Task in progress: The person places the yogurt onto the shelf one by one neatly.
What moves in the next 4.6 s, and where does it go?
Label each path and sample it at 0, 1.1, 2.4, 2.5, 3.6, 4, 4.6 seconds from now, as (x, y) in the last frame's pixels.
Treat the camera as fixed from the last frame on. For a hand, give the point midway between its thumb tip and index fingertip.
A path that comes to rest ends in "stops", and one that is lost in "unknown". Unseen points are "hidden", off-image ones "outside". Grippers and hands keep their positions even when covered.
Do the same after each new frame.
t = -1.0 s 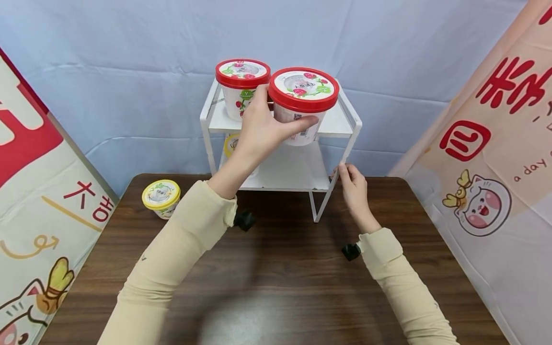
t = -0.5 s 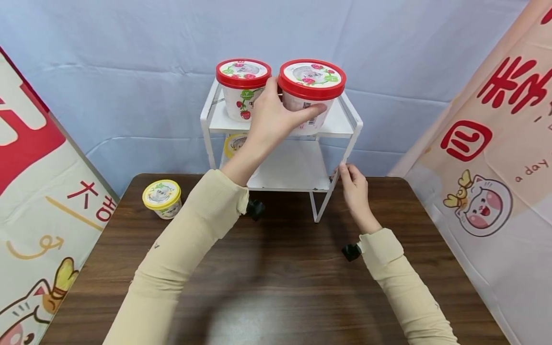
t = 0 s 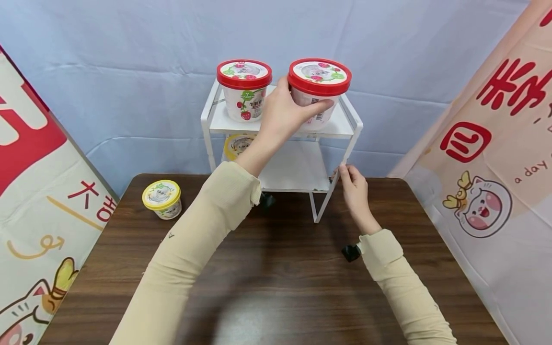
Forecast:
left hand: (318, 91) (314, 90) (304, 106) (306, 111) (309, 177) (303, 193) (290, 216)

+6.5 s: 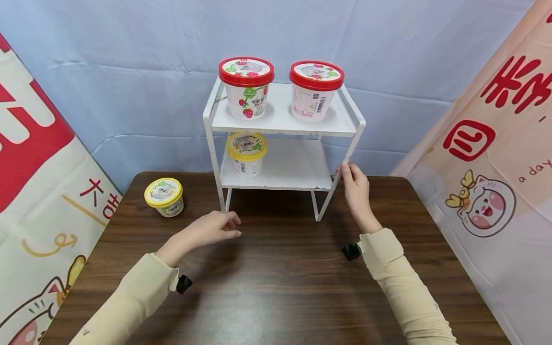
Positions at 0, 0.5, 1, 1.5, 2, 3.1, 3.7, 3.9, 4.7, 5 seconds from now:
left hand: (247, 229) (232, 226) (219, 223) (207, 218) (194, 211) (169, 196) (160, 193) (159, 194) (161, 199) (165, 200)

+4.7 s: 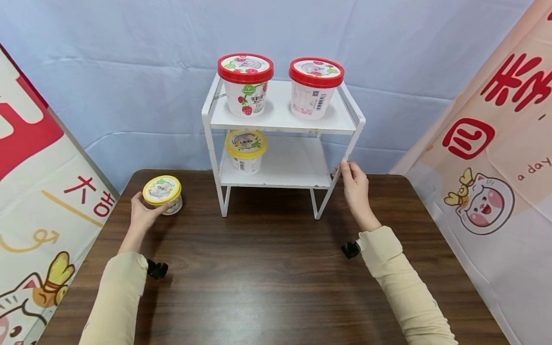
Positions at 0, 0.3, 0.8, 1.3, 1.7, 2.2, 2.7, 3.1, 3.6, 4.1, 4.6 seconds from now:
yellow-lidded yogurt cup: (164, 195) (163, 194) (163, 194) (163, 194) (165, 193) (165, 191) (167, 188) (167, 188) (170, 189) (173, 191) (179, 195)
left hand: (160, 197) (164, 199) (167, 199) (168, 198) (169, 197) (171, 193) (171, 191) (171, 191) (174, 194) (177, 196) (182, 199)

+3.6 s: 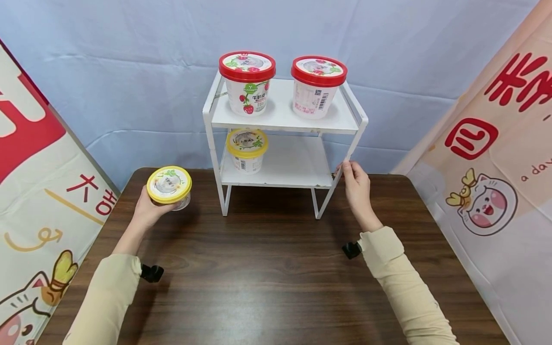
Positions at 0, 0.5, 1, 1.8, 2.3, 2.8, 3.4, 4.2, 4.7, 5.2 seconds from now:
yellow-lidded yogurt cup: (170, 189) (173, 191) (179, 195) (188, 200) (195, 202) (204, 204) (215, 205) (232, 206) (242, 205) (254, 204)
left hand: (174, 193) (177, 195) (182, 199) (191, 204) (198, 206) (206, 208) (218, 209) (235, 209) (245, 208) (257, 205)

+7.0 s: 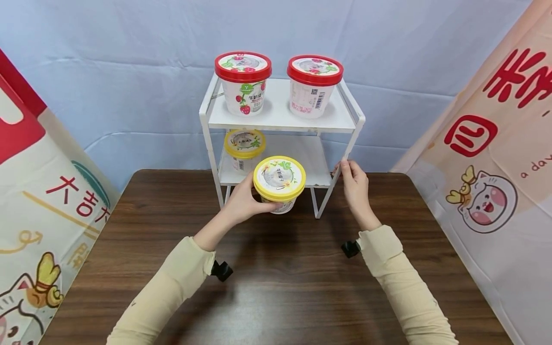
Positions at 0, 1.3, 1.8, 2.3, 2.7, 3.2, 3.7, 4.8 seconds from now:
yellow-lidded yogurt cup: (279, 184) (290, 165) (294, 160) (299, 156) (301, 154) stops
left hand: (282, 186) (293, 167) (297, 163) (301, 158) (303, 155) (304, 151) (303, 150) (292, 159)

